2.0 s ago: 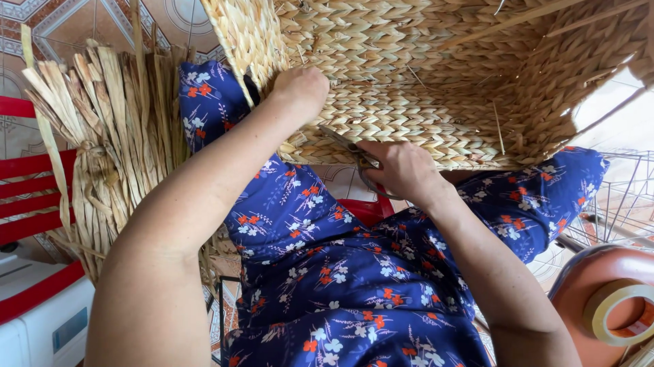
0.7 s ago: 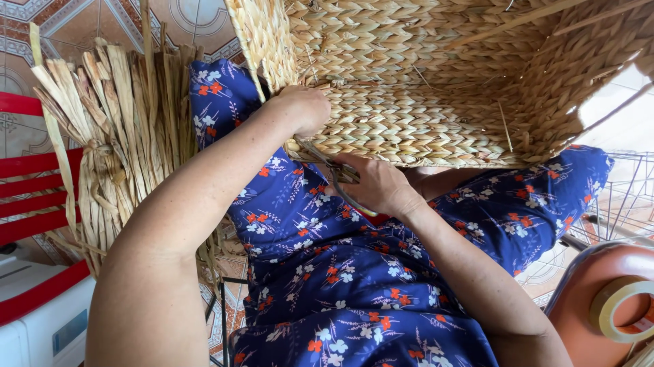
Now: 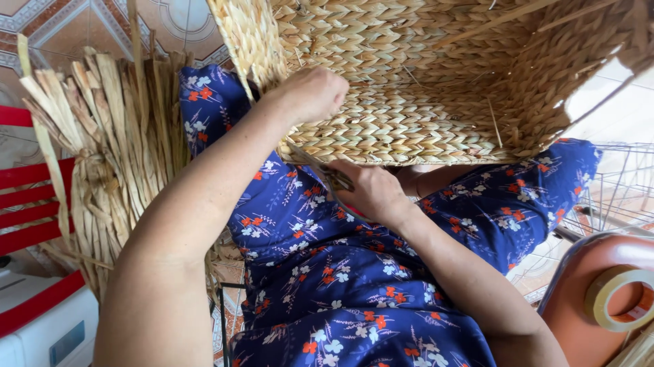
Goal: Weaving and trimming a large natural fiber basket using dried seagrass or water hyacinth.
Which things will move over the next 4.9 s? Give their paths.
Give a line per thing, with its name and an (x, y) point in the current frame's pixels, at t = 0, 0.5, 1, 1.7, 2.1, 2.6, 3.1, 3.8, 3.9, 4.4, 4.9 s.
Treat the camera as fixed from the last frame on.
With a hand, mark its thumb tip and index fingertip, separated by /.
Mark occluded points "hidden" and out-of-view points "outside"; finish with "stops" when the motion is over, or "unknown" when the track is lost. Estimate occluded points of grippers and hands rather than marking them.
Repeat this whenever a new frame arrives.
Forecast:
large woven basket: (419, 66) (415, 67) (415, 67) (412, 67) (413, 71) (411, 70) (402, 68) (409, 72) (408, 72) (394, 74) (372, 74)
metal scissors: (327, 173) (369, 164) (364, 161) (387, 167) (393, 158) (388, 155) (401, 170) (382, 154) (377, 152) (431, 205) (513, 210)
left hand: (329, 107)/(327, 113) (317, 112)/(318, 113) (313, 123)/(313, 119) (324, 133)/(318, 119) (345, 108)/(345, 116) (346, 116)/(345, 124) (351, 116)/(349, 119) (345, 114)/(344, 114) (345, 115)/(344, 114) (354, 99)/(350, 94) (463, 160)/(457, 156)
right hand: (336, 193)/(336, 161) (380, 188)/(372, 150) (371, 184)/(362, 149) (394, 193)/(390, 156) (393, 178)/(395, 144) (388, 178)/(387, 145) (402, 192)/(404, 158) (386, 179)/(390, 141) (380, 175)/(383, 139) (424, 235)/(434, 188) (502, 245)/(528, 200)

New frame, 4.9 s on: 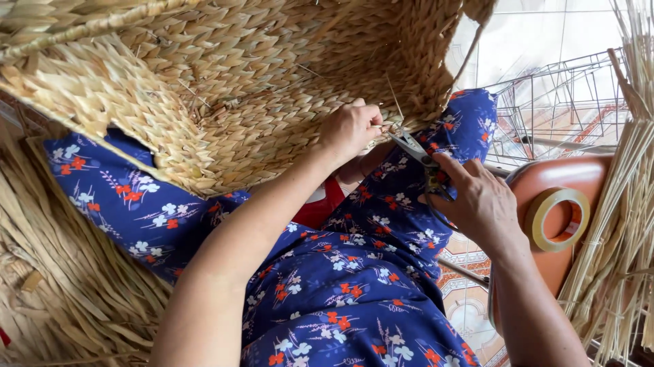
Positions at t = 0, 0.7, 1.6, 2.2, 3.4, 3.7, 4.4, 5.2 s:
metal scissors: (428, 164) (426, 167) (426, 169) (443, 167) (461, 152) (462, 151) (469, 144) (451, 150)
left hand: (380, 129)/(374, 128) (378, 123)/(374, 125) (383, 132)/(377, 134) (385, 117)/(380, 118) (422, 111)/(419, 107) (421, 110)/(413, 106) (424, 110)/(415, 104) (402, 95)/(400, 97)
right hand: (429, 200)/(438, 151) (432, 192)/(429, 154) (430, 196)/(429, 158) (442, 201)/(447, 161) (459, 191)/(473, 150) (463, 177)/(471, 136) (475, 175)/(482, 135) (462, 173)/(463, 136)

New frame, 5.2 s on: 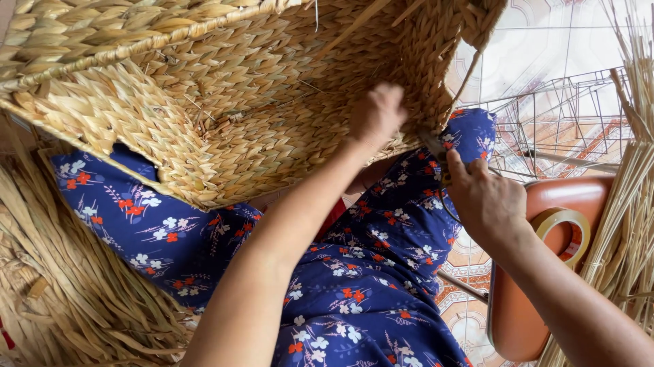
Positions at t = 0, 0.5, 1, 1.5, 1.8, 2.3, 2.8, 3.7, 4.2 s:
metal scissors: (443, 161) (422, 164) (392, 136) (375, 117) (394, 158) (400, 127) (395, 116) (386, 111) (392, 156)
thin pale fiber strand: (389, 111) (389, 111) (389, 111) (389, 111) (389, 111) (358, 50) (349, 42) (377, 34) hidden
left hand: (397, 106)/(394, 109) (302, 94)/(301, 91) (352, 81)/(352, 79) (351, 78)/(349, 76) (370, 91)/(382, 80) (373, 71)/(373, 71) (370, 61)/(374, 59) (373, 75)/(368, 67) (334, 100)/(336, 97)
right hand: (455, 184)/(455, 148) (420, 189)/(428, 153) (386, 161)/(402, 121) (372, 136)/(379, 112) (396, 181)/(400, 150) (385, 147)/(411, 109) (392, 135)/(406, 123) (380, 133)/(396, 107) (396, 179)/(400, 143)

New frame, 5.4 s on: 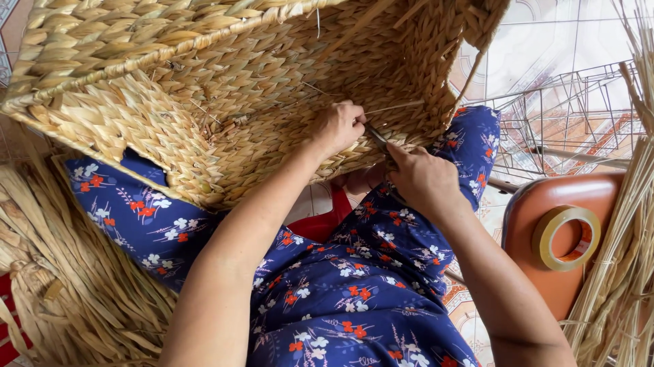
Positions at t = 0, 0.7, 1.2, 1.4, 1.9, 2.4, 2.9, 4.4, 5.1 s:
large woven basket: (276, 82) (265, 80) (266, 81) (264, 81) (265, 78) (263, 79) (264, 80) stops
metal scissors: (387, 149) (426, 195) (430, 201) (456, 184) (465, 189) (433, 187) (437, 175) (385, 162) (369, 146)
thin pale fiber strand: (393, 107) (328, 85) (393, 126) (424, 160) (426, 169) (421, 132) (361, 35) hidden hidden
left hand: (358, 123)/(359, 125) (330, 126)/(332, 125) (366, 143)/(363, 141) (390, 141)/(397, 138) (402, 144)/(403, 140) (389, 137)/(386, 136) (376, 91)/(374, 95) (347, 118)/(344, 119) (341, 110)/(336, 112)
right hand: (393, 175)/(393, 144) (429, 222)/(431, 183) (432, 231)/(435, 193) (444, 213)/(459, 179) (451, 206)/(469, 172) (433, 215)/(441, 176) (438, 203)/(441, 166) (389, 190)/(391, 153) (378, 170)/(374, 136)

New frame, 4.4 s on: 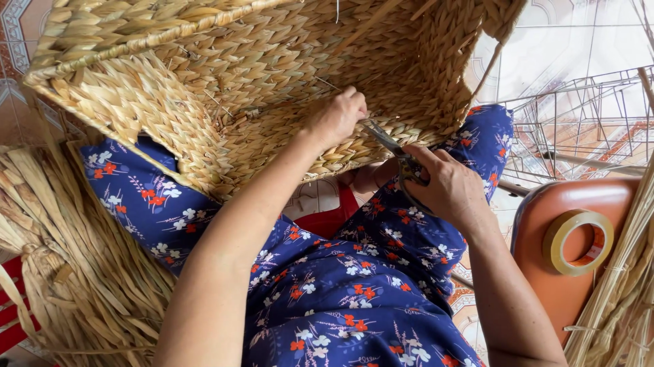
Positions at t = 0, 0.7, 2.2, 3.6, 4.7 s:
large woven basket: (286, 71) (285, 68) (282, 66) (309, 52) (302, 49)
metal scissors: (401, 155) (384, 139) (414, 155) (473, 100) (433, 158)
left hand: (362, 110)/(359, 112) (356, 102)/(351, 104) (381, 114)/(373, 114) (121, 47)/outside (169, 99)/(164, 77)
right hand: (403, 183)/(407, 146) (392, 163)/(390, 129) (416, 184)/(420, 146) (452, 111)/(462, 95) (415, 174)/(426, 147)

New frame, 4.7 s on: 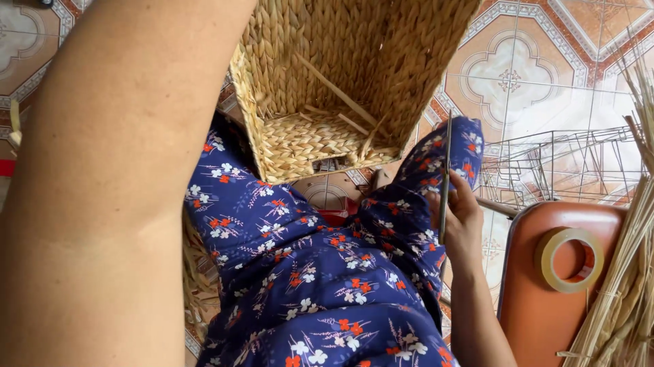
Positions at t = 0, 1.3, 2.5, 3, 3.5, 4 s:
large woven basket: (337, 71) (349, 75) (341, 83) (337, 83) (341, 83) (335, 89)
metal scissors: (446, 181) (440, 167) (425, 186) (419, 190) (412, 183) (454, 194)
short dried fiber stalk: (372, 135) (372, 135) (402, 119) (397, 122) (410, 111) (420, 141)
left hand: (212, 99)/(212, 79) (384, 60)/(391, 63) (396, 143)/(391, 142) (386, 128)/(384, 130) (396, 134)/(390, 138) (408, 146)/(400, 140)
right hand: (428, 195)/(440, 171) (429, 189)/(448, 157) (418, 213)/(428, 177) (423, 213)/(424, 179) (411, 208)/(416, 172) (459, 206)/(451, 184)

